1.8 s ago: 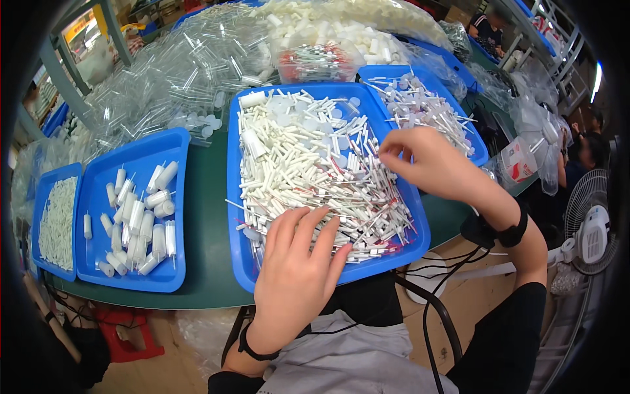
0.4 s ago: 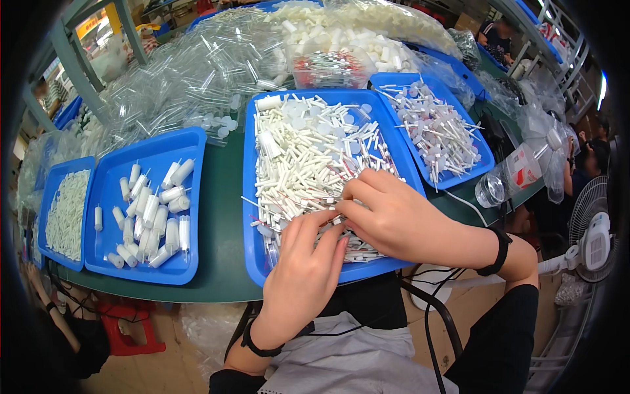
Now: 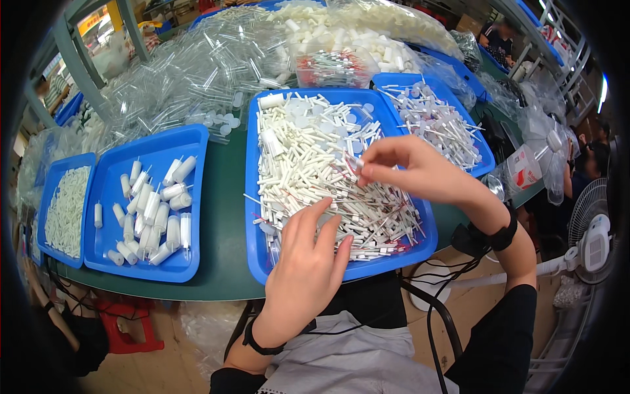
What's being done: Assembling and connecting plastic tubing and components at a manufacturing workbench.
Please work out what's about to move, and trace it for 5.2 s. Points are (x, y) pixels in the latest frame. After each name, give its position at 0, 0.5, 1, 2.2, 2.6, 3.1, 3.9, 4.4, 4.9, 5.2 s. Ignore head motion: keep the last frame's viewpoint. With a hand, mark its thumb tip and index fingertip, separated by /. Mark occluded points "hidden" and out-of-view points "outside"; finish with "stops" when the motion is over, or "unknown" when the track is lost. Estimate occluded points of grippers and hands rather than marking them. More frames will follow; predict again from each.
thin white rod with red wires: (354, 165) (347, 149) (385, 146) (441, 289) (437, 287) (434, 289) (419, 300) (418, 305) (458, 260) (461, 254)
short white fibre sleeve: hidden hidden hidden (403, 293) (403, 298) (402, 295) (407, 301) (409, 305) (448, 269) (453, 263)
left hand: (347, 242)/(336, 222) (347, 241)/(341, 221) (336, 233)/(336, 205) (400, 295)/(401, 288) (399, 301)/(402, 292) (398, 303)/(400, 295) (398, 305)/(404, 299) (402, 309)/(404, 298) (437, 274)/(449, 243) (349, 118)/(339, 111)
right hand: (368, 172)/(365, 177) (350, 147)/(352, 150) (390, 157)/(380, 144) (437, 295)/(440, 279) (432, 291)/(442, 278) (429, 292)/(442, 281) (411, 311)/(416, 293) (412, 308)/(415, 298) (460, 262)/(452, 258) (467, 252)/(458, 253)

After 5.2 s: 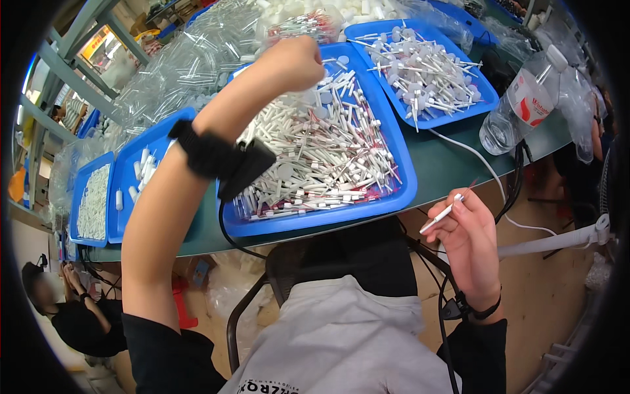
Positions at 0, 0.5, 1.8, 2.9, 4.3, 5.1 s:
thin white rod with red wires: (452, 205) (465, 207) (426, 270) (414, 277) (397, 282) (396, 288)
short white fibre sleeve: (441, 216) (454, 222) hidden hidden hidden hidden
round translucent plastic cap: hidden hidden (363, 272) (368, 276) (382, 285) (383, 293)
left hand: (318, 71)/(312, 67) (319, 79)/(316, 71) (357, 288)/(366, 253) (369, 297)/(373, 254) (385, 306)/(385, 266) (386, 317)/(381, 272)
right hand: (459, 202)/(448, 203) (471, 206)/(460, 205) (416, 281)/(414, 260) (410, 291)/(409, 267) (404, 286)/(399, 280) (399, 289)/(401, 280)

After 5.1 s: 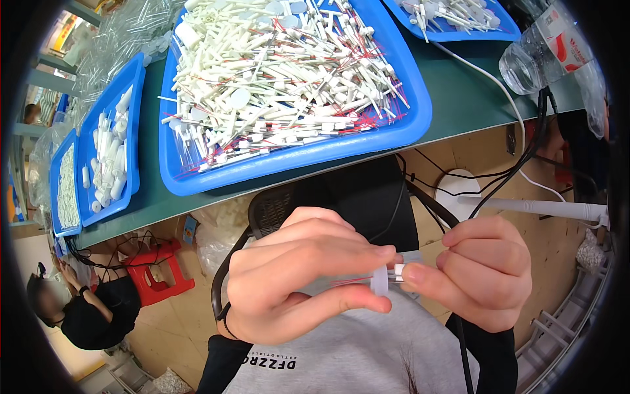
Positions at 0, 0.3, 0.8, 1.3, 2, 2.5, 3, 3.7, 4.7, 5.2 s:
thin white rod with red wires: (400, 273) (396, 277) (392, 261) (415, 177) hidden hidden hidden hidden hidden hidden
round translucent plastic cap: (380, 281) (380, 284) (378, 268) (387, 181) hidden hidden hidden hidden hidden hidden
thin white rod with red wires: hidden hidden hidden hidden hidden hidden (519, 117) (485, 158) (501, 282) (491, 266)
round translucent plastic cap: hidden hidden hidden hidden hidden hidden hidden hidden (397, 241) (395, 227)
left hand: (384, 316)/(377, 251) (383, 315)/(380, 256) (379, 292)/(376, 239) (359, 232)/(357, 166) (333, 212)/(350, 160) (341, 210)/(357, 157) (315, 88)/(319, 61) (297, 32)/(289, 20) (374, 252)/(384, 209) (376, 239)/(382, 201)
right hand: (402, 269)/(408, 266) (391, 281)/(403, 270) (389, 273)/(395, 249) (437, 171)/(424, 156) (419, 83)/(417, 62) (368, 95)/(346, 75) (485, 128)/(498, 105) (459, 189)/(465, 162) (443, 266)/(460, 269) (422, 259)/(447, 251)

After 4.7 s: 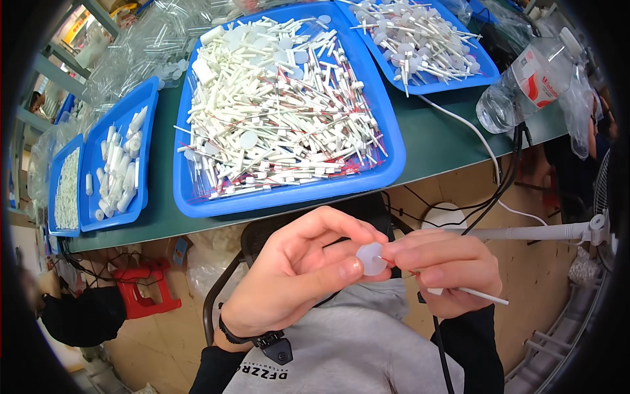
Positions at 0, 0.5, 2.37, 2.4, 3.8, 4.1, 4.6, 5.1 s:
thin white rod with red wires: (458, 290) (452, 279) (384, 265) (384, 266) (379, 257) (360, 227) (357, 228) (362, 221)
round translucent plastic cap: (371, 259) (370, 249) (367, 272) (366, 273) (365, 264) (376, 234) (373, 234) (378, 225)
left hand: (353, 266)/(362, 235) (355, 257)/(362, 229) (362, 290)/(362, 262) (361, 290)/(361, 264) (344, 274)/(352, 180) (227, 71)/(222, 53) (229, 75)/(216, 66) (235, 76)/(224, 60)
right hand: (410, 279)/(420, 279) (395, 277)/(410, 266) (376, 274)/(394, 250) (375, 276)/(393, 251) (377, 267)/(370, 262) (383, 242)/(376, 235) (380, 241)/(374, 234) (384, 233)/(376, 222)

